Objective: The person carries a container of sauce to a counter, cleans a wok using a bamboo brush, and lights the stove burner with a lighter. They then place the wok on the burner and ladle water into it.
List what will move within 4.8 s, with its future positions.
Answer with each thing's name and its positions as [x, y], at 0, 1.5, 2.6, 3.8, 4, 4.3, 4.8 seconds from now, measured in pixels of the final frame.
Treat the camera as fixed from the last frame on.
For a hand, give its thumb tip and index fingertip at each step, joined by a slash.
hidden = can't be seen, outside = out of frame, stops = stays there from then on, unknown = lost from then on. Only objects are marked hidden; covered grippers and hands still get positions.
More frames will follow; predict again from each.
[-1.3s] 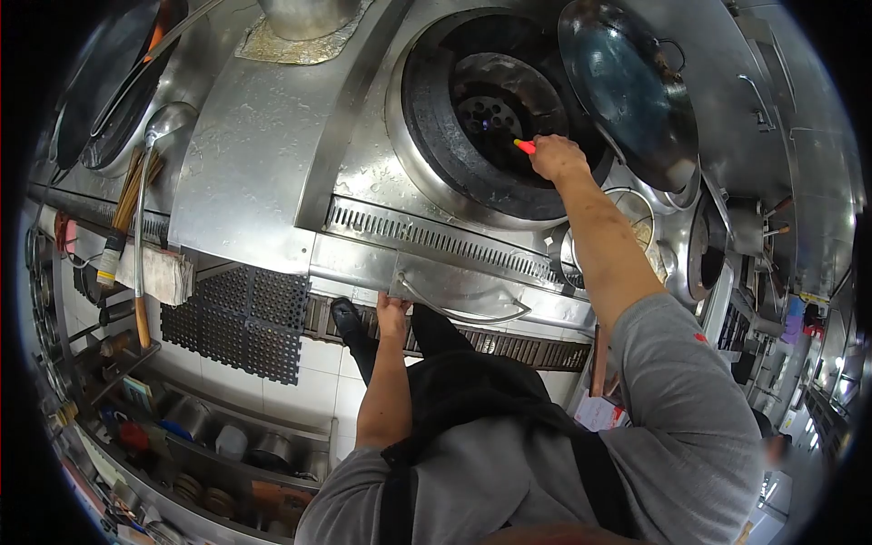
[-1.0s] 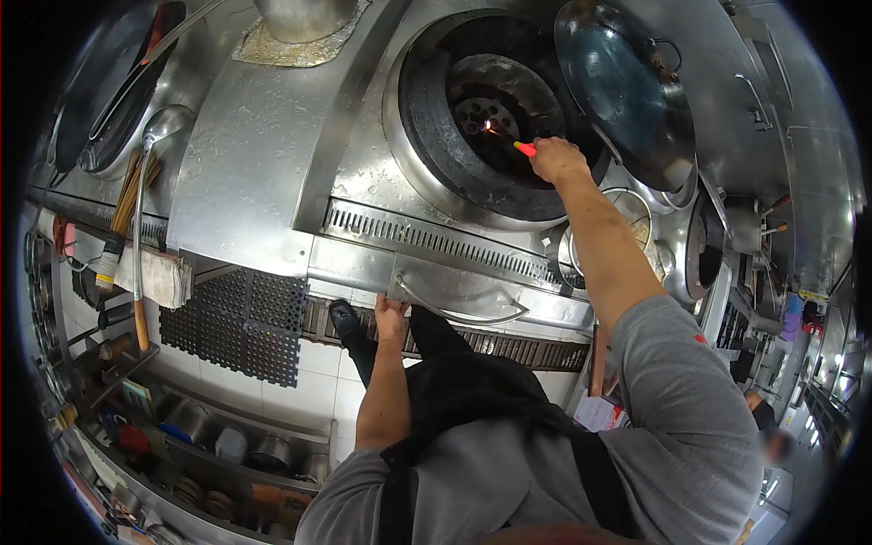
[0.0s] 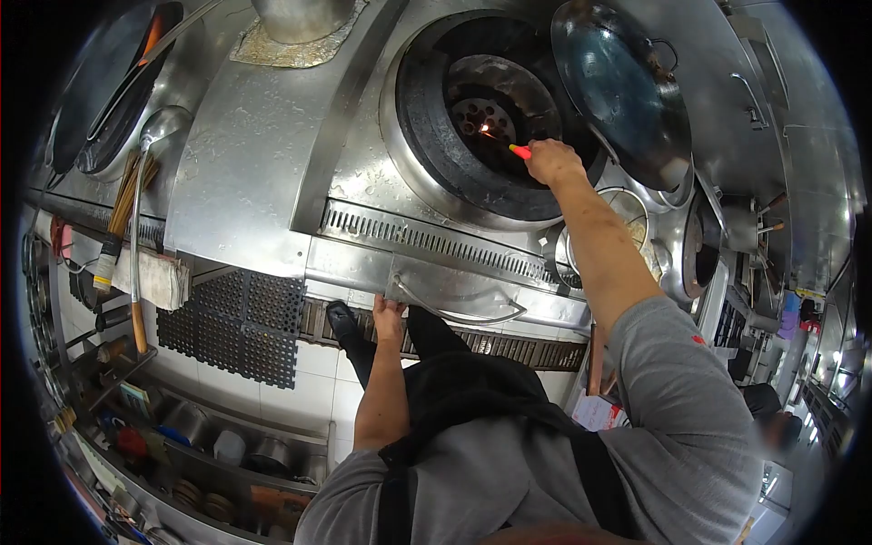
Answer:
red and yellow long lighter: [516, 150] [525, 116] [183, 497] hidden hidden hidden hidden
left hand: [396, 296]/[390, 285] [398, 293]/[390, 281] [186, 494]/[186, 478] unknown
right hand: [533, 157]/[534, 152] [532, 158]/[543, 137] [222, 512]/[181, 497] unknown

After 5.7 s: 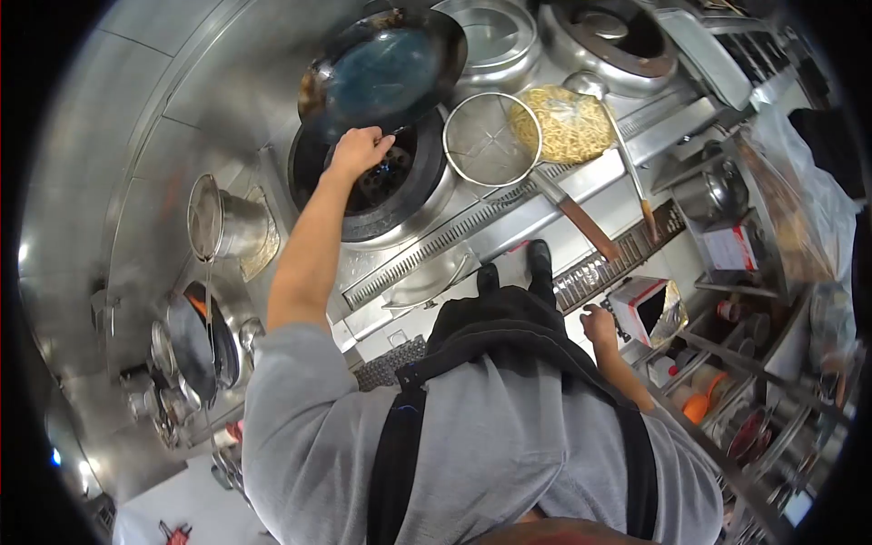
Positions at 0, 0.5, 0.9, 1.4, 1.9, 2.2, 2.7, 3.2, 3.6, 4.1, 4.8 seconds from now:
blue-black steel wok: [383, 74] [350, 149] [358, 152] [354, 148] [356, 145] [355, 145] [351, 146] [342, 154] [336, 165] [335, 167] [342, 161]
steel ladle with wooden handle: [623, 153] [623, 153] [623, 153] [623, 153] [619, 145] [621, 111] [521, 62] [498, 67] [485, 109] [512, 49] [490, 86]
left hand: [393, 141]/[377, 145] [397, 218]/[388, 232] [392, 221]/[384, 236] [396, 219]/[386, 234] stops
right hand: [583, 316]/[586, 308] [523, 249]/[530, 247] [517, 245]/[519, 235] [530, 272]/[541, 269] [630, 191]/[639, 179] [632, 160]/[634, 158] [533, 80]/[530, 73] [503, 75]/[494, 78] [499, 135]/[486, 129] [516, 64]/[514, 60] [506, 95]/[483, 100]

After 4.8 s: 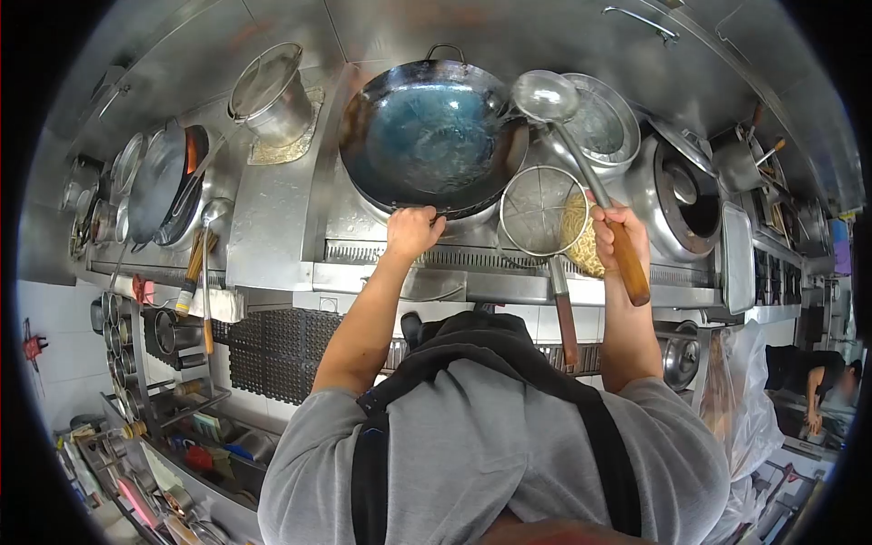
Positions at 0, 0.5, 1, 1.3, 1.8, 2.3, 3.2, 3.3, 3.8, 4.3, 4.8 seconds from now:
blue-black steel wok: [433, 138] [435, 138] [442, 133] [436, 134] [434, 136] [440, 133] [449, 130] [453, 132] [459, 131] [437, 135] [431, 138]
steel ladle with wooden handle: [590, 180] [612, 158] [601, 157] [600, 169] [598, 160] [599, 155] [591, 174] [605, 155] [612, 155] [604, 174] [582, 165]
right hand: [612, 207]/[591, 194] [607, 192]/[613, 177] [608, 165]/[605, 167] [620, 201]/[602, 188] [599, 206]/[600, 188] [604, 162]/[602, 165] [593, 204]/[603, 187] [605, 190]/[613, 179] [624, 161]/[619, 164] [627, 202]/[607, 192] [588, 214]/[587, 196]

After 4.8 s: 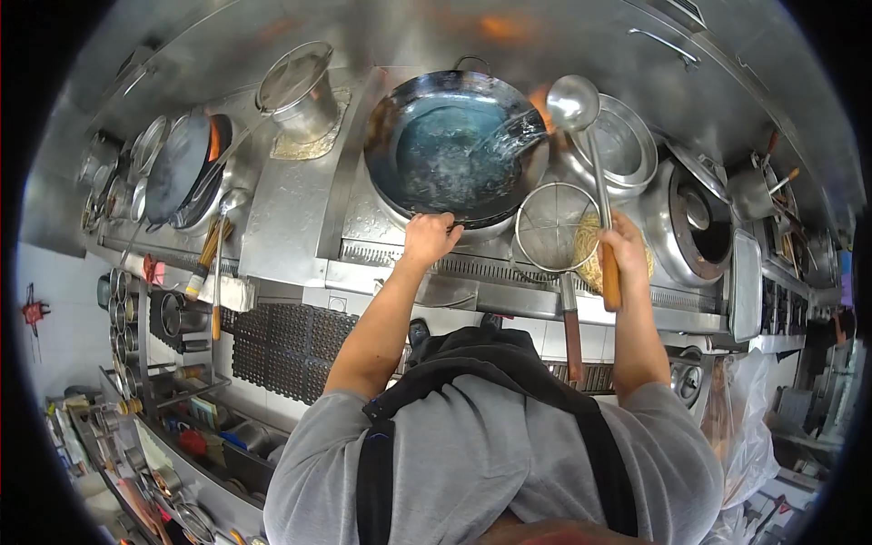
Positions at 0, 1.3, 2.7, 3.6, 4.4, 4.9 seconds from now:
steel ladle with wooden handle: [599, 184] [601, 190] [627, 172] [624, 170] [627, 176] [593, 173]
right hand: [602, 232]/[602, 215] [625, 221]/[603, 209] [641, 193]/[624, 187] [616, 191]/[620, 190] [645, 200]/[627, 193] [601, 213]/[595, 194]

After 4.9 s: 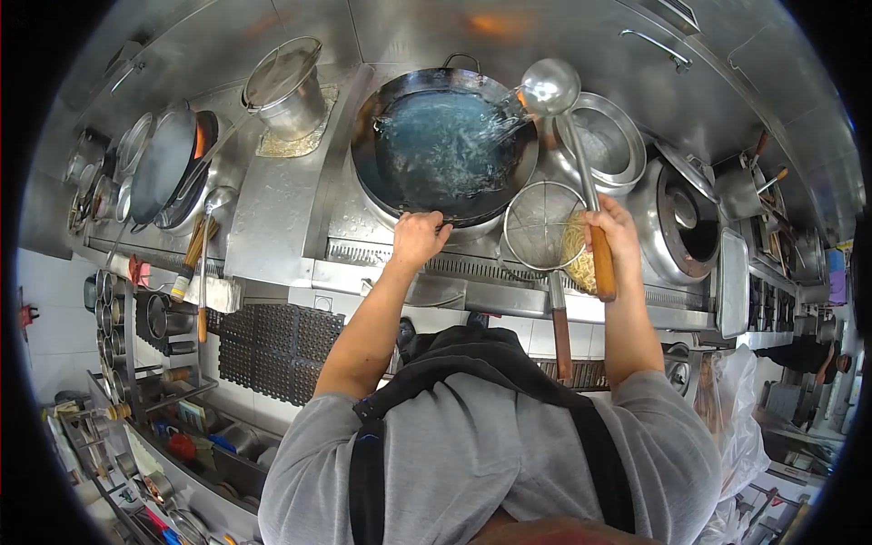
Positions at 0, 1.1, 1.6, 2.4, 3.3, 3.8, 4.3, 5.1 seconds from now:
steel ladle with wooden handle: [585, 173] [618, 168] [565, 183] [597, 158] [564, 194] [614, 172] [597, 163] [574, 189]
right hand: [592, 213]/[586, 194] [628, 187]/[613, 182] [579, 217]/[570, 204] [593, 162]/[593, 165] [573, 230]/[571, 215] [607, 194]/[614, 183] [602, 169]/[602, 171] [590, 225]/[586, 209]

